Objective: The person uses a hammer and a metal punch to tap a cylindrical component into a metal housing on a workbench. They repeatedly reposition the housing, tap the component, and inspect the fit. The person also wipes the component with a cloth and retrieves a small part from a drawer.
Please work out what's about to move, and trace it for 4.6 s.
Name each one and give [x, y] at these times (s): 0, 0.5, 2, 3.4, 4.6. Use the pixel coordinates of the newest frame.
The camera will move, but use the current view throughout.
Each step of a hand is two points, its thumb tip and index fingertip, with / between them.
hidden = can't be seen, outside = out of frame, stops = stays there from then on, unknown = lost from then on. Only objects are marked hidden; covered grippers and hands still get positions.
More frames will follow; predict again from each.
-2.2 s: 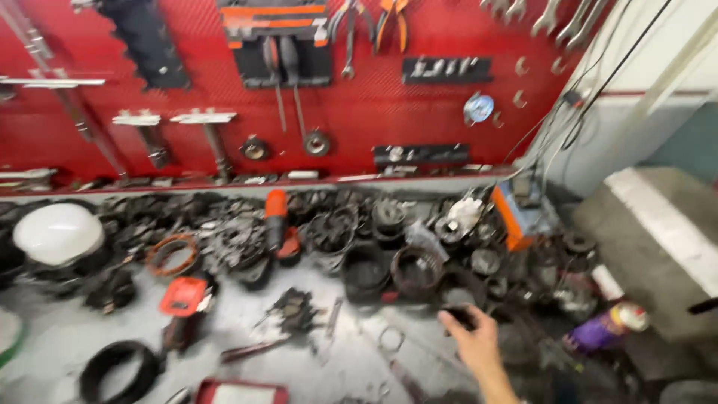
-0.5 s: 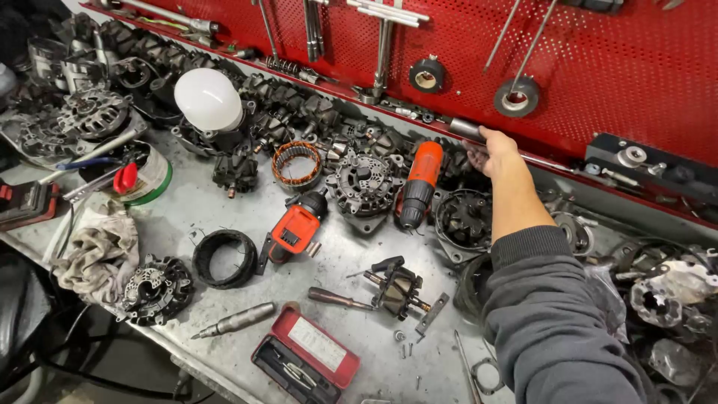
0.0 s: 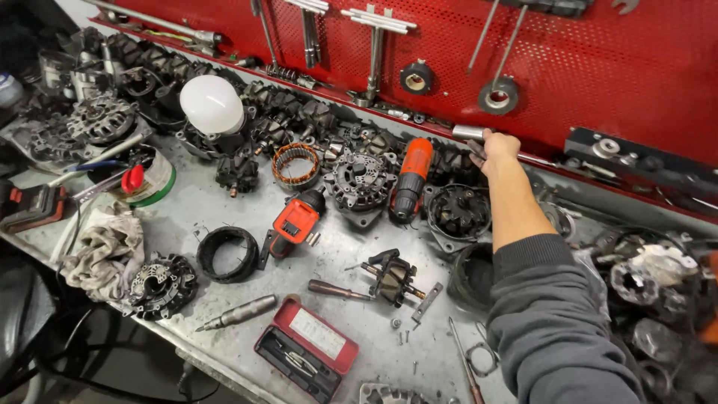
cylindrical steel socket: [470, 134] [514, 282] outside outside outside
silver ribbed alternator housing: [393, 395] [393, 395] [393, 395] outside outside
right hand: [487, 129]/[492, 134] [541, 284]/[542, 276] outside outside outside

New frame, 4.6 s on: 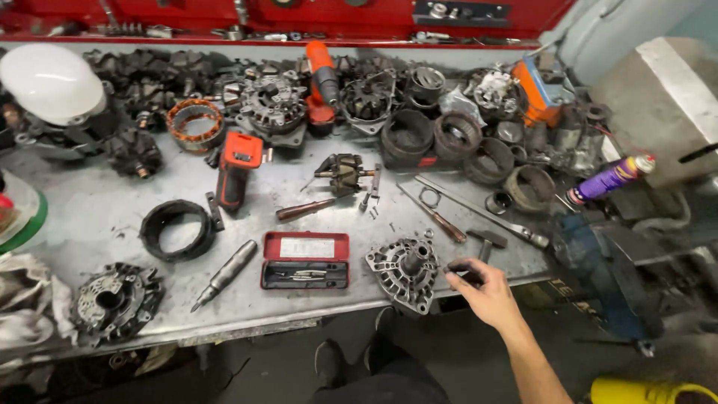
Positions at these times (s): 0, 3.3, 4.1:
cylindrical steel socket: [413, 263] [449, 305] [390, 290]
dirty white rag: [28, 301] [385, 277] [318, 278]
left hand: [65, 306]/[55, 318] [355, 266]/[368, 259] [353, 269]/[369, 270]
right hand: [452, 280]/[451, 269] [474, 298]/[446, 294] [383, 301]/[391, 281]

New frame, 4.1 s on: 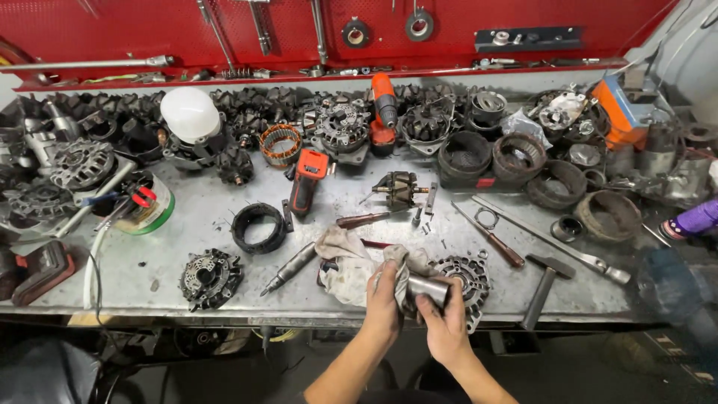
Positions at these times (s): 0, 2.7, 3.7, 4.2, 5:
cylindrical steel socket: [425, 290] [306, 224] [190, 211] [298, 270] [493, 294]
dirty white rag: [357, 267] outside outside outside [207, 235]
left hand: [391, 266]/[407, 268] outside outside outside [353, 325]/[361, 292]
right hand: [419, 300]/[428, 283] [303, 224]/[298, 214] [193, 218]/[190, 205] [309, 269]/[302, 254] [490, 294]/[503, 291]

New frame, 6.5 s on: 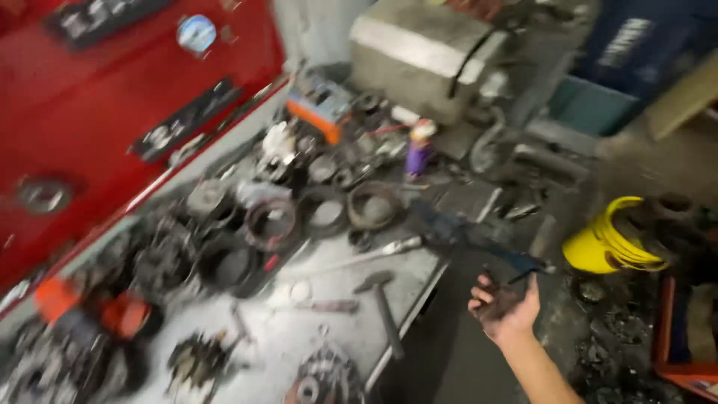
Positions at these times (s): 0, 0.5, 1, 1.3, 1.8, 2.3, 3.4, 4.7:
hammer with dark handle: [384, 309] [384, 309] [384, 309] [384, 309] [380, 314] [391, 300] [363, 323] [364, 358]
silver ribbed alternator housing: [325, 382] [325, 382] [325, 382] [327, 398] [321, 400] [325, 402] outside outside

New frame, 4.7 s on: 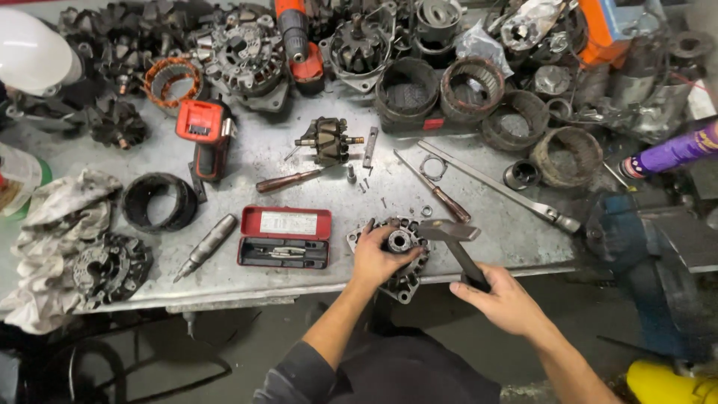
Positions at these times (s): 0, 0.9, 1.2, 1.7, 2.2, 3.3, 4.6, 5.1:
hammer with dark handle: [462, 255] [457, 335] [456, 307] [447, 280] [458, 285] [457, 271] [488, 298] [519, 327]
left hand: [418, 253]/[398, 230] [416, 255]/[393, 216] [420, 244]/[402, 228] [420, 265]/[408, 229] [417, 246]/[403, 231] [419, 246]/[406, 230] [413, 246]/[405, 234] [419, 257]/[408, 223]
right hand: [456, 289]/[469, 298] [444, 372]/[449, 380] [441, 350]/[446, 358] [435, 324]/[434, 322] [443, 328]/[449, 337] [431, 328]/[451, 332] [452, 348]/[473, 357] [487, 364]/[499, 371]

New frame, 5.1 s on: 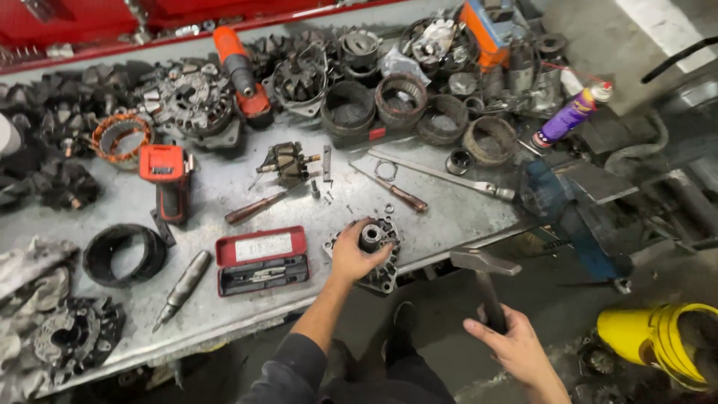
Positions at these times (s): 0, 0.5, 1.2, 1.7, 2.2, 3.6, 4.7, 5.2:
cylindrical steel socket: [370, 237] [367, 242] [364, 234] [369, 233] [370, 237] [368, 237] [338, 246] [367, 184]
hammer with dark handle: [488, 290] [472, 271] [448, 275] [430, 246] [411, 209] [425, 227] [485, 346] hidden
left hand: [388, 248]/[372, 221] [375, 257]/[357, 228] [374, 246]/[360, 221] [382, 237]/[373, 220] [383, 241]/[374, 226] [380, 241]/[372, 228] [358, 240]/[357, 244] [387, 182]/[371, 183]
right hand: [470, 326]/[482, 330] [462, 305]/[469, 306] [449, 310]/[459, 314] [437, 284]/[449, 285] [420, 254]/[439, 252] [433, 276]/[452, 279] [471, 360]/[476, 374] unknown

